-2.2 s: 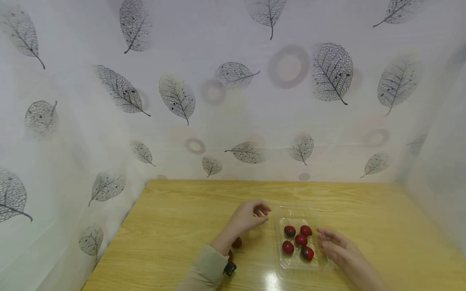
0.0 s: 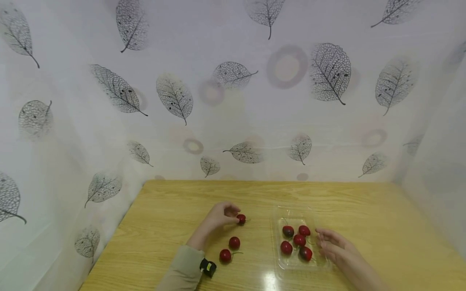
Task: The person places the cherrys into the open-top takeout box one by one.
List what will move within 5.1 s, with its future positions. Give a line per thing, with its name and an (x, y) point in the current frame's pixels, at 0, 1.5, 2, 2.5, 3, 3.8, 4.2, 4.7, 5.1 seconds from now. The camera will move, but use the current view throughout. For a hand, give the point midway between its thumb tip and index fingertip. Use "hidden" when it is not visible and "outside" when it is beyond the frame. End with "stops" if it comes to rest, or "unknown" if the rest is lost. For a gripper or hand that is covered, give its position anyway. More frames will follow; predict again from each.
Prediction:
red cherry: (241, 219) (240, 217) (241, 217) (243, 215) (245, 213) (256, 211) (264, 210) (272, 210) (278, 212)
left hand: (239, 218) (241, 219) (242, 219) (244, 217) (247, 214) (257, 213) (265, 212) (273, 213) (280, 214)

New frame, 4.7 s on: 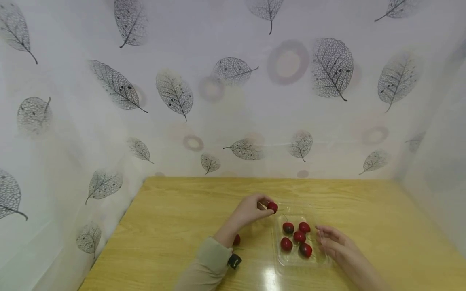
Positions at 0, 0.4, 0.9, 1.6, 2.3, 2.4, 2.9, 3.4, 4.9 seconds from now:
red cherry: (272, 208) (279, 209) (291, 214) (297, 221) stops
left hand: (274, 210) (281, 211) (293, 216) (299, 224) (298, 228) (297, 227) (297, 226) (297, 223) (281, 220)

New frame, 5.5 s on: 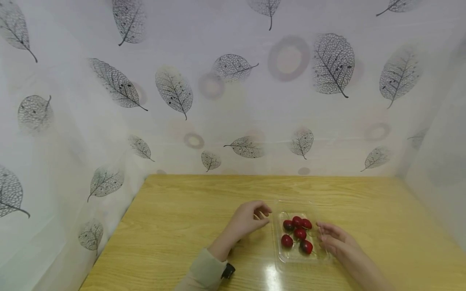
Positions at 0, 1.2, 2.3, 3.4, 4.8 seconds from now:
red cherry: (235, 236) (235, 236) (236, 236) (235, 235) (238, 221)
left hand: (270, 218) (245, 225) (235, 236) (237, 237) (239, 222)

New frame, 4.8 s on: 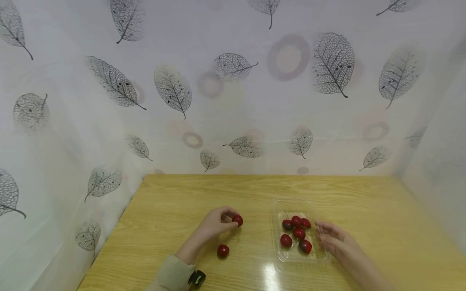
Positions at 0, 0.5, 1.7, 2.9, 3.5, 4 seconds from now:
red cherry: (237, 221) (246, 218) (271, 217) (294, 230) (297, 236) (297, 242)
left hand: (239, 222) (247, 219) (272, 219) (296, 233) (298, 240) (298, 245)

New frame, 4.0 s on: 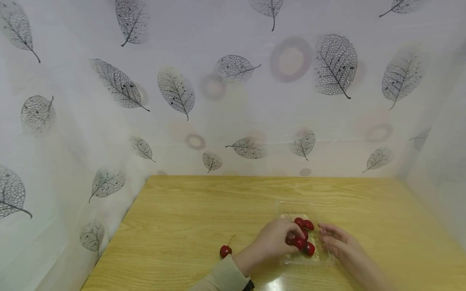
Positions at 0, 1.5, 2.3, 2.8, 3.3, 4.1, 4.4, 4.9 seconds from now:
red cherry: (300, 243) (304, 254) stops
left hand: (301, 246) (300, 242) (289, 240) (276, 239) (263, 236) (242, 234) (233, 236) (225, 243)

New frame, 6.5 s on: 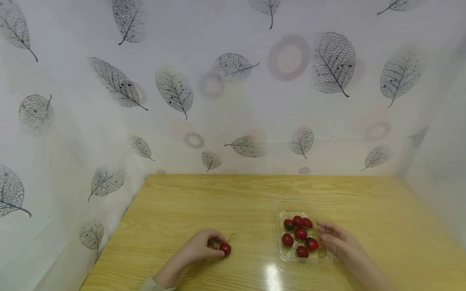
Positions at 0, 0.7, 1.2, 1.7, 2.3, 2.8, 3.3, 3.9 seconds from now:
red cherry: (225, 249) (227, 244) (234, 238) (242, 233) (258, 231) (272, 230) (286, 226) (293, 229)
left hand: (225, 251) (226, 248) (234, 240) (243, 235) (258, 233) (273, 232) (285, 229) (292, 232)

